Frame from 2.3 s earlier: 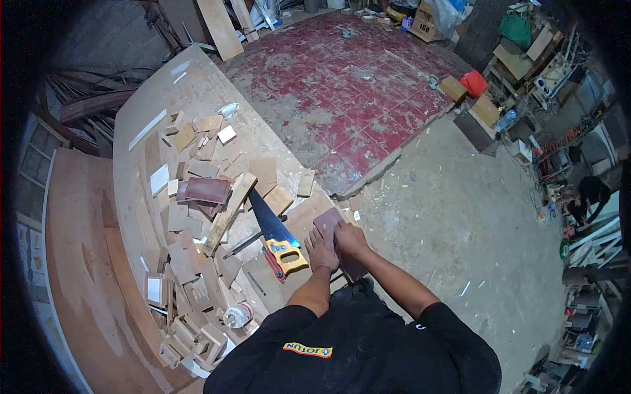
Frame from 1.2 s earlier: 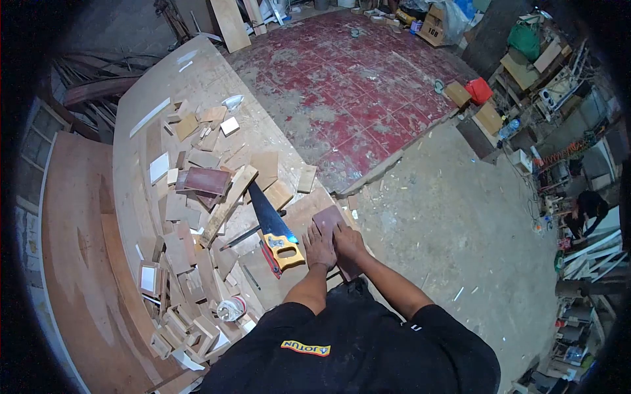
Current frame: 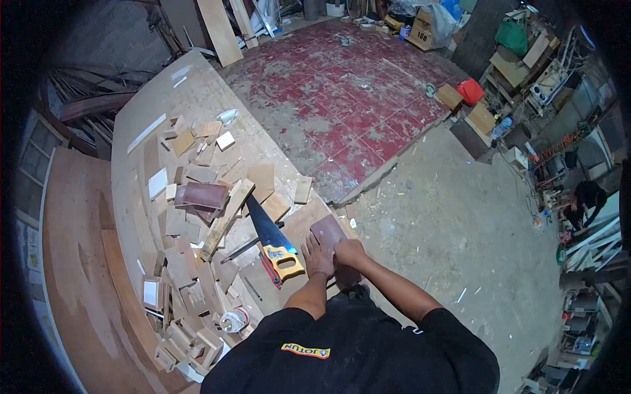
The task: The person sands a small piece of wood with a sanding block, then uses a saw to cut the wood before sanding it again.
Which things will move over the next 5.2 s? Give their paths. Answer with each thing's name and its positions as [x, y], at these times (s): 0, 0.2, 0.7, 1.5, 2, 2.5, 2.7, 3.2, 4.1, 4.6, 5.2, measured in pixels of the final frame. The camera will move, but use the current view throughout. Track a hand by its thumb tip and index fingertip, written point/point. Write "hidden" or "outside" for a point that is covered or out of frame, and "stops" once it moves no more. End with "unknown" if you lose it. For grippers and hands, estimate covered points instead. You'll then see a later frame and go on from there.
small wooden frame piece: hidden hidden hidden hidden [347, 277] hidden hidden hidden [348, 213] [350, 214] [355, 226]
right hand: [340, 254]/[341, 252] [332, 236]/[333, 232] [338, 255]/[341, 255] [335, 243]/[336, 240] [344, 260]/[345, 257] [331, 240]/[331, 234] [334, 245]/[335, 240] [335, 248]/[338, 245] [341, 223]/[343, 203] [351, 215]/[348, 198] [359, 214]/[355, 204]

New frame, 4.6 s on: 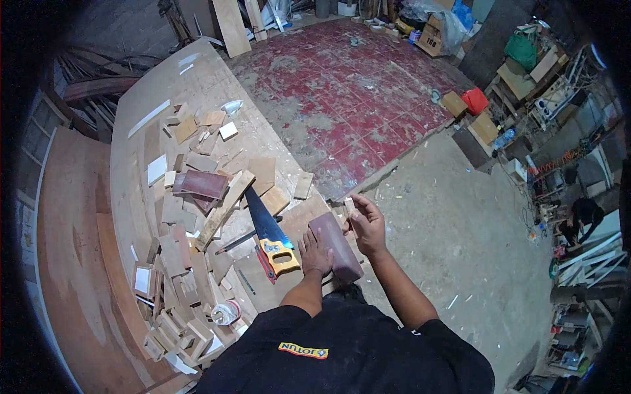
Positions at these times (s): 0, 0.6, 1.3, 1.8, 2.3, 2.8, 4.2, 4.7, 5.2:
small wooden frame piece: [352, 212] [356, 225] [357, 229] [357, 230] [355, 229] [351, 226] [357, 214] hidden hidden
right hand: [352, 213]/[350, 195] [360, 212]/[357, 202] [360, 217]/[359, 207] [360, 217]/[355, 207] [358, 218]/[355, 209] [353, 221]/[355, 210] [348, 215]/[354, 204] [330, 244]/[328, 233] [333, 241]/[329, 227]

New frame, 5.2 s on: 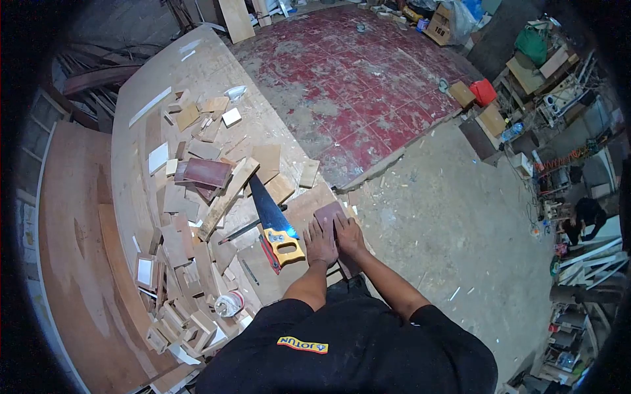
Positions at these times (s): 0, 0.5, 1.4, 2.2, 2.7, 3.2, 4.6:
right hand: [339, 232]/[336, 217] [336, 227]/[335, 213] [336, 233]/[337, 224] [341, 249]/[345, 248] [334, 230]/[332, 216] [338, 243]/[337, 233] [341, 249]/[344, 247]

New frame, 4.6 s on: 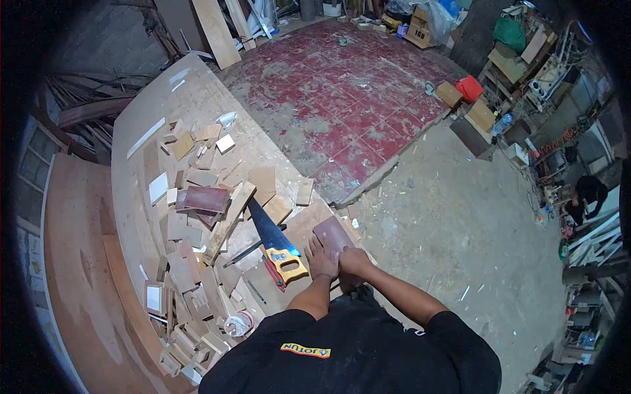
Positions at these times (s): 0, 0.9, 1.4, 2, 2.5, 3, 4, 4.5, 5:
right hand: [342, 262]/[345, 259] [337, 245]/[335, 233] [338, 250]/[340, 245] [333, 239]/[333, 232] [338, 248]/[339, 244] [341, 259]/[343, 256] [345, 261]/[347, 258] [333, 242]/[333, 233] [352, 262]/[353, 259]

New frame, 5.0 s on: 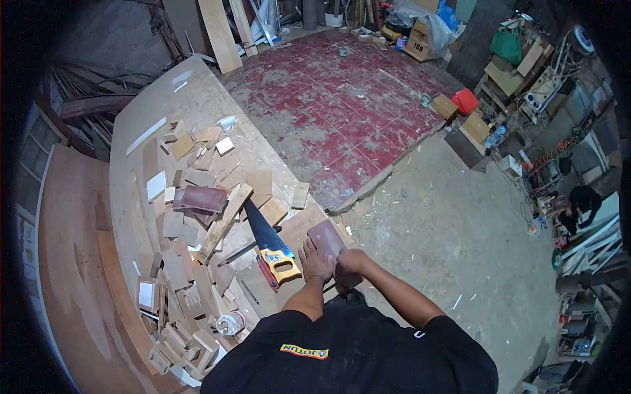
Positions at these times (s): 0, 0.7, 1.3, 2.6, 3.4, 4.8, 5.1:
long maroon sandpaper sheet: [332, 252] [337, 256] [337, 255] [364, 242] [343, 221] [383, 197] [349, 209]
small wooden frame piece: hidden [368, 221] [378, 229] [400, 259] hidden [395, 208] [370, 208]
right hand: [344, 265]/[346, 262] [363, 224]/[372, 206] [374, 231]/[380, 216] [385, 258]/[387, 258] [359, 229]/[358, 217] [386, 205]/[385, 207] [362, 215]/[358, 211]

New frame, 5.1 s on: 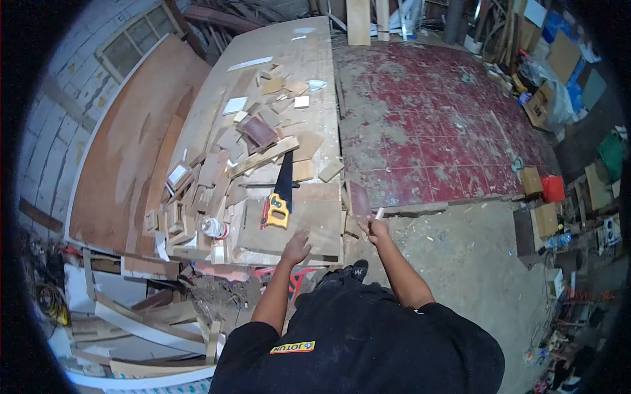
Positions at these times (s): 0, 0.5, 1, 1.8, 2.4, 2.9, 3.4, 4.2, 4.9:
long maroon sandpaper sheet: [359, 205] [334, 232] [293, 242] [281, 201] [303, 190] [310, 209] [318, 222] [309, 225] [309, 225]
small wooden frame piece: [379, 216] [363, 251] [347, 247] [320, 214] [334, 202] [349, 207] [353, 212] [322, 205] [315, 215]
left hand: [311, 245]/[309, 231] [312, 258]/[312, 253] [299, 258]/[295, 251] [282, 220]/[281, 209] [298, 206]/[301, 193] [304, 221]/[307, 212] [312, 232]/[308, 229] [313, 196]/[317, 189] [307, 200]/[311, 199]
right hand: [366, 216]/[367, 212] [352, 257]/[354, 244] [339, 252]/[339, 244] [325, 209]/[319, 206] [339, 202]/[336, 195] [357, 197]/[345, 191] [361, 201]/[349, 194] [328, 200]/[323, 204] [320, 211]/[316, 217]

